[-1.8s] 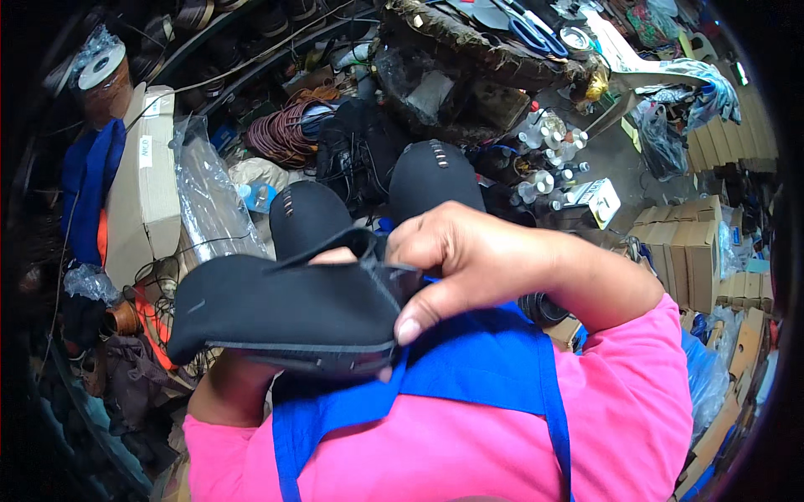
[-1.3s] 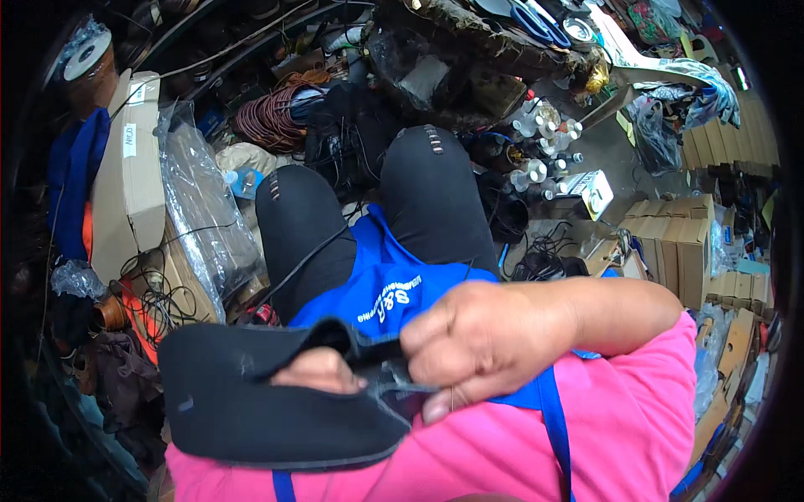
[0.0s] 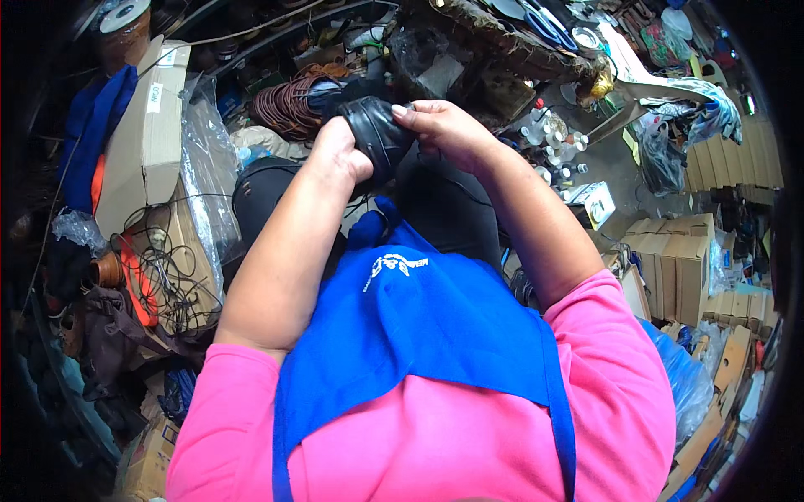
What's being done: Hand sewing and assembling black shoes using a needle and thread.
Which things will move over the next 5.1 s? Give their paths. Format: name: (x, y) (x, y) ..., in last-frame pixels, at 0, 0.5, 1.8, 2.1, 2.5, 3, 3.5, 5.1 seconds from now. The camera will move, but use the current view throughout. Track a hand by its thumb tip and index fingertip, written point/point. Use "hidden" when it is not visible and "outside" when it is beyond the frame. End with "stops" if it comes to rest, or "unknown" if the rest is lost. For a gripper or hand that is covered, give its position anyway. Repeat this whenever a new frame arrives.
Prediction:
black leather shoe: (377, 136) (382, 167) (389, 137) (393, 151) (403, 191) (403, 195) (358, 210) (358, 210)
left hand: (379, 105)/(395, 106) (376, 136)/(395, 137) (361, 90)/(397, 101) (367, 101)/(401, 114) (384, 143)/(403, 158) (380, 149)/(407, 162) (294, 263)/(312, 234) unknown
right hand: (393, 111)/(397, 127) (392, 154)/(389, 165) (424, 137)/(413, 131) (427, 153)/(414, 145) (428, 196)/(408, 186) (415, 194)/(403, 186) (545, 365)/(498, 331) unknown

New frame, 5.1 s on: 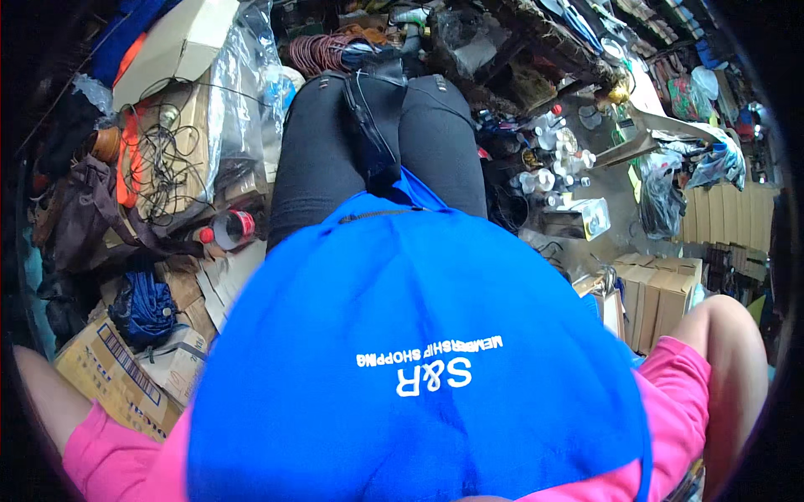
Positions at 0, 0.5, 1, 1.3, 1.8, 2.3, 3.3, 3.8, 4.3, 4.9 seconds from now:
black leather shoe: (378, 119) (378, 119) (384, 109) (390, 111) (384, 147) (406, 120) (403, 115) (406, 113) (407, 112) (402, 117)
sewing needle with black thread: hidden hidden hidden (396, 85) (373, 93) (529, 143) (417, 126) (417, 128) (415, 127) (397, 127)

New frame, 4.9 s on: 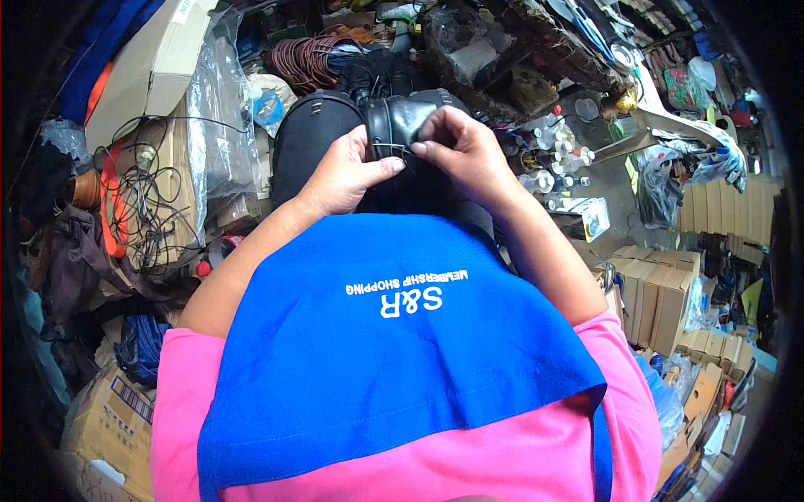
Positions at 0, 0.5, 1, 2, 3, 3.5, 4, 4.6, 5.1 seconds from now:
black leather shoe: (400, 136) (392, 139) (387, 137) (395, 135) (395, 133) (386, 136) stops
sewing needle with black thread: (394, 147) (377, 148) (349, 148) (233, 134) (535, 120) (491, 120) (430, 125) hidden hidden
left hand: (402, 161)/(404, 131) (358, 149)/(359, 138) (300, 161)/(321, 149) (120, 119)/(144, 106) (363, 96)/(402, 104) (370, 97)/(406, 111) (370, 97)/(404, 109) (376, 96)/(407, 112) (384, 98)/(409, 114)
right hand: (416, 150)/(423, 140) (395, 128)/(405, 138) (388, 132)/(395, 139) (396, 113)/(394, 125) (612, 114)/(605, 107) (521, 116)/(515, 97) (450, 135)/(436, 120) (433, 136)/(424, 132) (418, 140)/(406, 134)

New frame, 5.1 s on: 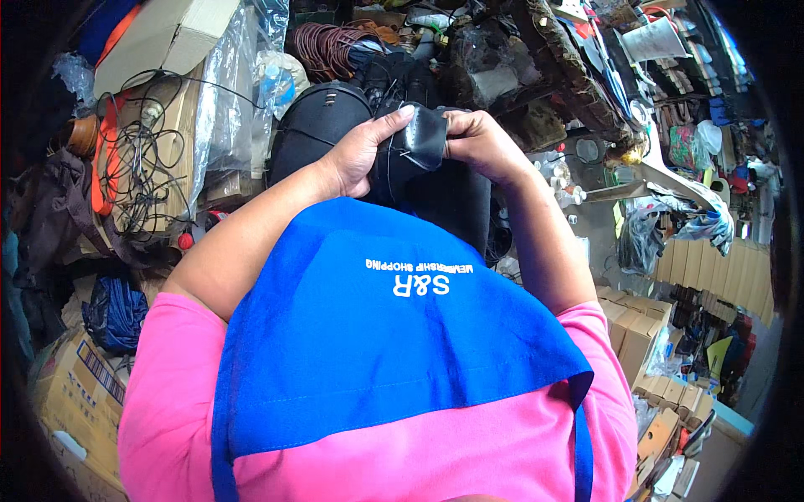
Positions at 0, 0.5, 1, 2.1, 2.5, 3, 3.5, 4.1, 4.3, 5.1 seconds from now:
black leather shoe: (410, 148) (418, 144) (422, 147) (427, 147) (427, 147) (427, 147) (441, 167) (429, 163) stops
sewing needle with black thread: hidden (455, 128) (451, 133) (540, 183) (538, 186) hidden hidden (455, 189) (447, 193) (437, 176)
left hand: (407, 106)/(426, 126) (412, 102)/(434, 117) (414, 108)/(436, 125) (51, 202)/(50, 208) unknown
right hand: (429, 154)/(419, 145) (457, 139)/(461, 123) (452, 123)/(465, 116) (554, 192)/(563, 199) (543, 193)/(560, 205) (477, 143)/(480, 139) (448, 166)/(468, 145) (469, 199)/(468, 189) (463, 204)/(463, 195) (457, 184)/(453, 174)

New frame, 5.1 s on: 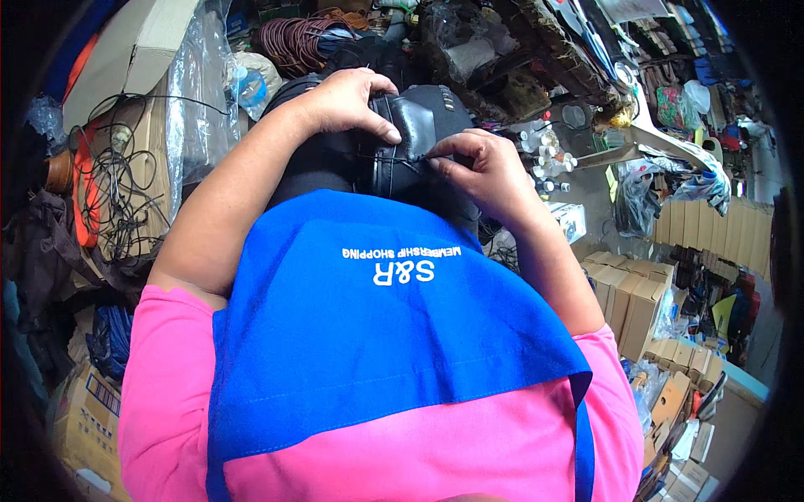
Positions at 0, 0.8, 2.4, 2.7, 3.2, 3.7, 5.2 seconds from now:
black leather shoe: (402, 146) (392, 142) (382, 141) stops
sewing needle with black thread: (418, 158) (399, 157) (374, 151) (375, 147) (377, 152) (370, 153) (369, 150)
left hand: (388, 141)/(393, 96) (335, 107)/(359, 90) (327, 160)/(352, 147) (341, 145)/(358, 138) (351, 153)/(364, 147) (347, 155)/(356, 147) (336, 152)/(351, 142)
right hand: (440, 165)/(435, 154) (422, 167)/(422, 150) (428, 162)/(397, 149) (419, 158)/(392, 147) (415, 174)/(401, 156) (397, 173)/(394, 153) (403, 166)/(398, 150)

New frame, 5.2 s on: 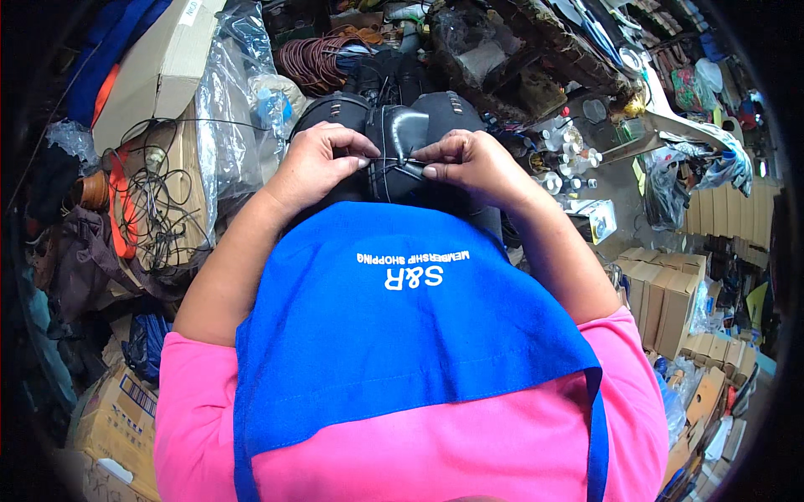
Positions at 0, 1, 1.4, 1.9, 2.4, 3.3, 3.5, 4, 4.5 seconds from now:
sewing needle with black thread: (392, 159) (382, 149) (392, 148) (436, 133) (489, 117) (441, 172) (430, 156) (422, 159) (423, 162)
left hand: (361, 163)/(374, 153) (372, 153)/(376, 143) (369, 152)/(362, 148) (369, 167)/(382, 163) (218, 123)/(224, 126) (355, 140)/(364, 101) (381, 147)/(394, 105) (384, 152)/(394, 110) (392, 154)/(401, 112)
right hand: (425, 172)/(420, 157) (398, 159)/(401, 150) (414, 151)/(422, 150) (431, 166)/(421, 164) (527, 109)/(517, 104) (463, 181)/(458, 169) (451, 166)/(448, 157) (442, 166)/(436, 156) (439, 168)/(432, 159)

